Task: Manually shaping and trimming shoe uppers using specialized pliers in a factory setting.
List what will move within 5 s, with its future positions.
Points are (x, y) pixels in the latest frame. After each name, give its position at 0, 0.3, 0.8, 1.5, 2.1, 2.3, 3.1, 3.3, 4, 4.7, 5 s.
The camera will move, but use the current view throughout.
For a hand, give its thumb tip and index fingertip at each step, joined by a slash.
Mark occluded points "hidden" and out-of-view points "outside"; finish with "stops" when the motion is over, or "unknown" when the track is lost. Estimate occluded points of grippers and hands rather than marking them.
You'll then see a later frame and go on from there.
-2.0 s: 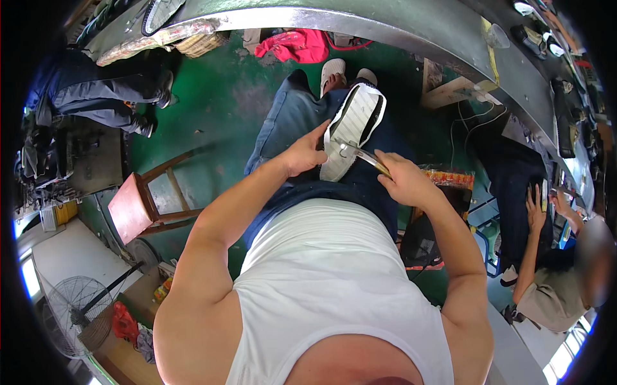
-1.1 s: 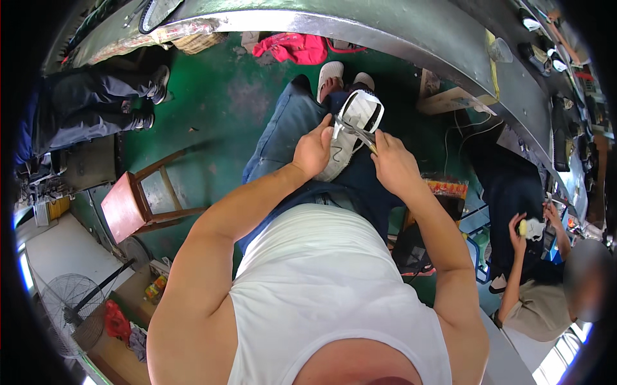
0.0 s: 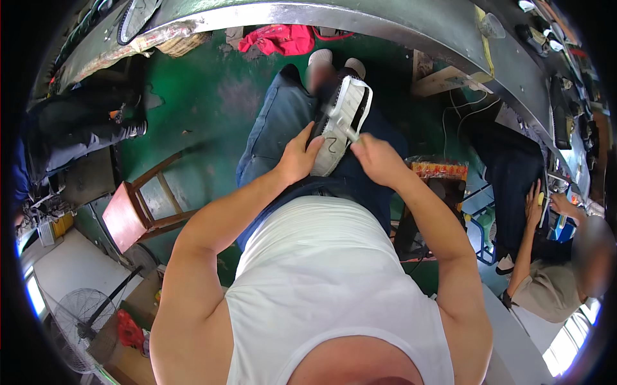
metal lasting pliers: (347, 129) (339, 143) (386, 130) (361, 141) (346, 134) (342, 142) (365, 122) (369, 152) (349, 177) (346, 155) (422, 76)
black shoe with white insole: (340, 125) (339, 128) (338, 111) (332, 132) (330, 133) (329, 135) (333, 141) (330, 136) (337, 138) (338, 133) (307, 103)
left hand: (320, 139)/(308, 124) (321, 146)/(312, 125) (312, 133)/(308, 89) (319, 121)/(315, 119) (320, 107)/(333, 114) (327, 114)/(325, 108) (346, 125)/(334, 113) (347, 124)/(331, 114) (338, 143)/(322, 114) (327, 163)/(309, 125) (271, 131)/(276, 101)
right hand: (353, 144)/(361, 146) (349, 155)/(358, 158) (388, 148)/(378, 151) (371, 165)/(373, 161) (354, 152)/(361, 151) (340, 162)/(341, 164) (370, 139)/(377, 148) (380, 172)/(384, 171) (372, 192)/(372, 180) (357, 167)/(366, 169) (426, 103)/(437, 89)

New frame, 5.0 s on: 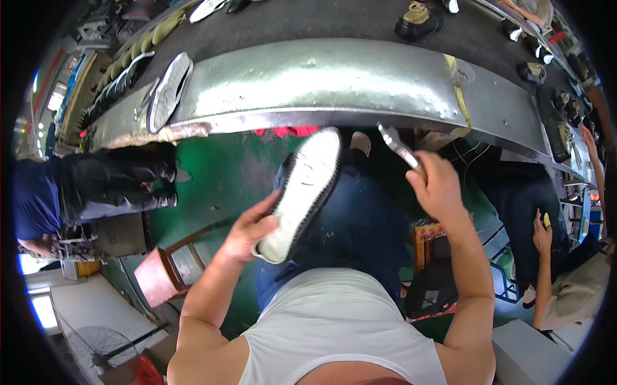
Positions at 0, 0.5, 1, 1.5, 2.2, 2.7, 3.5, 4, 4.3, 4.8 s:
metal lasting pliers: (401, 149) (409, 90) (416, 108) (416, 112) (415, 89) (408, 108) (360, 176) (356, 175) (377, 179) (354, 206)
black shoe with white insole: (301, 195) outside (439, 54) stops
black shoe with white insole: (169, 91) (169, 91) (169, 91) (169, 91) (168, 87) (164, 156) (329, 231) (327, 229) (324, 226) (320, 210)
black shoe with white insole: hidden outside outside outside (238, 86) stops
black shoe with white insole: hidden outside outside outside (202, 90) stops
left hand: (277, 219)/(281, 191) (351, 28)/(358, 11) outside outside (172, 102)/(156, 104) (163, 181)/(164, 169) (321, 209)/(312, 220) (321, 198)/(316, 208) (355, 210)/(351, 191) (323, 188)/(317, 156)
right hand: (407, 173)/(417, 157) (417, 106)/(430, 88) (423, 121)/(437, 102) (422, 125)/(435, 103) (421, 103)/(433, 87) (409, 124)/(418, 106) (362, 196)/(370, 184) (361, 193)/(368, 186) (370, 200)/(378, 194) (357, 234)/(355, 233)

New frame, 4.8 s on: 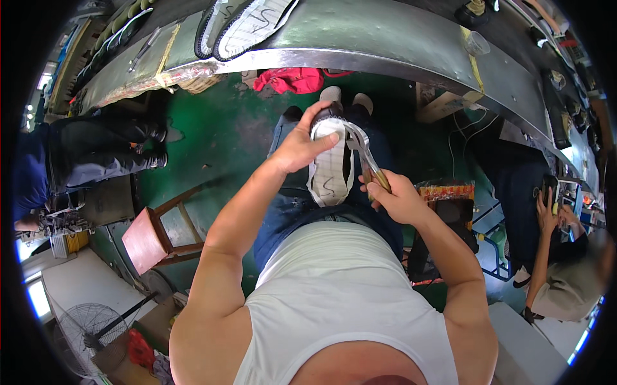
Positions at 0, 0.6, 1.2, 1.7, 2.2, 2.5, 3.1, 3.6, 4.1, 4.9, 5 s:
metal lasting pliers: (367, 157) (359, 153) (367, 162) (376, 162) (361, 174) (357, 179) (361, 152) (361, 137) (356, 160) (388, 161) (380, 167)
black shoe with white insole: (330, 159) (328, 159) (332, 159) (343, 160) (354, 159) (351, 159) (347, 155) (349, 154) (346, 156) (343, 165) (346, 162)
left hand: (337, 135)/(330, 103) (327, 126)/(329, 109) (337, 129)/(337, 113) (330, 160)/(339, 143) (340, 192)/(338, 155) (320, 146)/(340, 152) (333, 156)/(331, 136) (348, 166)/(348, 140) (339, 179)/(324, 153) (353, 150)/(347, 125) (337, 165)/(339, 142)
right hand: (370, 186)/(366, 186) (362, 172)/(361, 178) (369, 185)/(366, 185) (378, 186)/(384, 182) (382, 188)/(376, 164) (375, 193)/(379, 186) (375, 169)/(377, 155) (366, 145)/(373, 146) (365, 175)/(374, 179) (389, 185)/(386, 180) (384, 188)/(384, 182)

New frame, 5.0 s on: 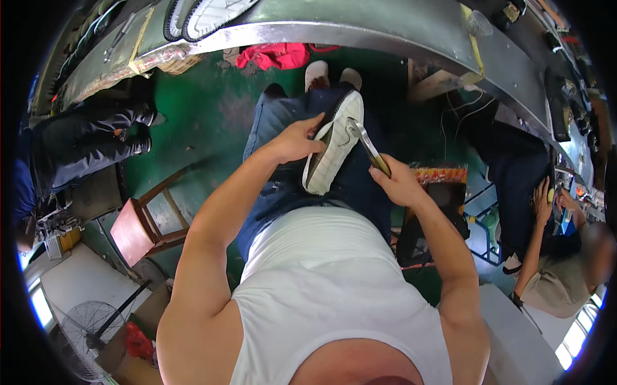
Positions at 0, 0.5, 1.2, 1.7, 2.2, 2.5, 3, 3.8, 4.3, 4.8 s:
metal lasting pliers: (369, 147) (361, 148) (344, 145) (355, 155) (364, 120) (360, 130) (350, 161) (357, 178) (357, 187) (348, 156)
left hand: (323, 145)/(325, 120) (323, 136)/(317, 135) (324, 118)/(326, 114) (339, 121)/(328, 119) (350, 127)/(340, 122) (348, 128)/(337, 123) (348, 132)/(336, 121) (342, 148)/(330, 122) (332, 171)/(314, 134) (324, 181)/(307, 141)
right hand: (373, 170)/(373, 163) (368, 170)/(370, 160) (344, 164)/(350, 164) (352, 164)/(346, 167) (369, 136)/(372, 149) (365, 144)/(371, 155) (368, 180)/(375, 172) (370, 194)/(375, 191) (371, 206)/(376, 207) (356, 173)/(365, 176)

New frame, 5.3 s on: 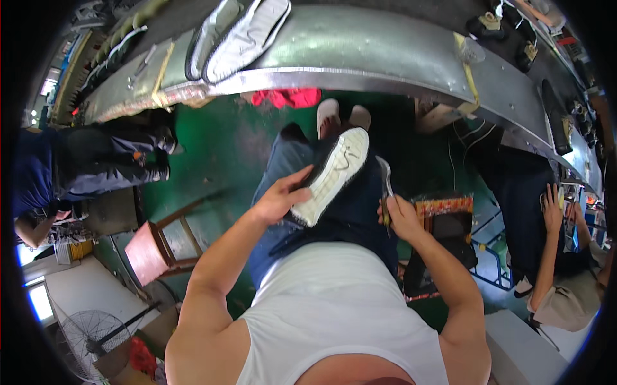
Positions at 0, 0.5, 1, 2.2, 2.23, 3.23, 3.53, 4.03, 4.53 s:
metal lasting pliers: (387, 188) (377, 189) (378, 186) (348, 174) (349, 176) (365, 170) (361, 164) (358, 174) (366, 141)
black shoe with white insole: (330, 177) outside outside stops
black shoe with white insole: (247, 40) (240, 52) (235, 60) (325, 174) (325, 173) (331, 172) (330, 172) (334, 175) (340, 174)
left hand: (311, 194)/(312, 167) outside (287, 7)/outside (318, 152)/(313, 122) (318, 152)/(314, 122) (328, 140)/(331, 121) (329, 139)/(332, 120) (333, 154)/(338, 131) (343, 153)/(345, 123)
right hand: (386, 197)/(379, 207) (381, 197)/(374, 206) (383, 193)/(375, 204) (351, 193)/(343, 192) (353, 190)/(342, 192) (371, 180)/(360, 185) (364, 184)/(363, 184) (371, 197)/(373, 186) (371, 169)/(370, 168)

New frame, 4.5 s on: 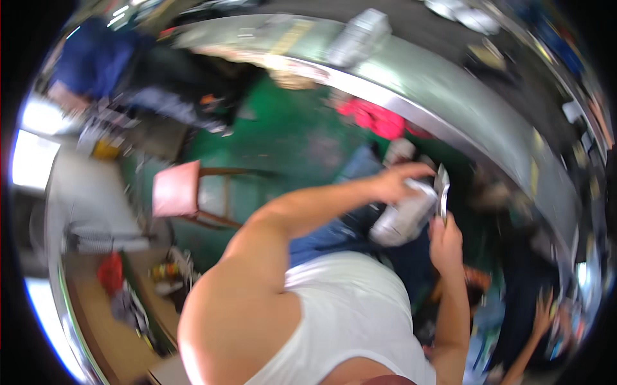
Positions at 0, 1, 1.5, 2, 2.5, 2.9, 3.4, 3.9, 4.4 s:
metal lasting pliers: (443, 195) (459, 187) (452, 186) (453, 183) (456, 196) (448, 228) (407, 241) (417, 230) (435, 238)
black shoe with white insole: (405, 212) (417, 237) (420, 237) (420, 237) (406, 223) (407, 225) (409, 227) (411, 221) (409, 221)
left hand: (419, 197)/(431, 173) (408, 226)/(414, 220) (408, 205)/(411, 198) (411, 173)/(407, 178) (402, 207)/(399, 200) (383, 229)/(402, 208) (390, 218)/(394, 208) (392, 210)/(396, 198) (392, 225)/(408, 210)
right hand: (438, 219)/(434, 218) (445, 211)/(448, 205) (439, 211)/(443, 206) (441, 203)/(446, 204) (437, 206)/(449, 209) (432, 244)/(441, 241) (418, 263)/(422, 252) (425, 248)/(430, 238) (431, 254)/(433, 255)

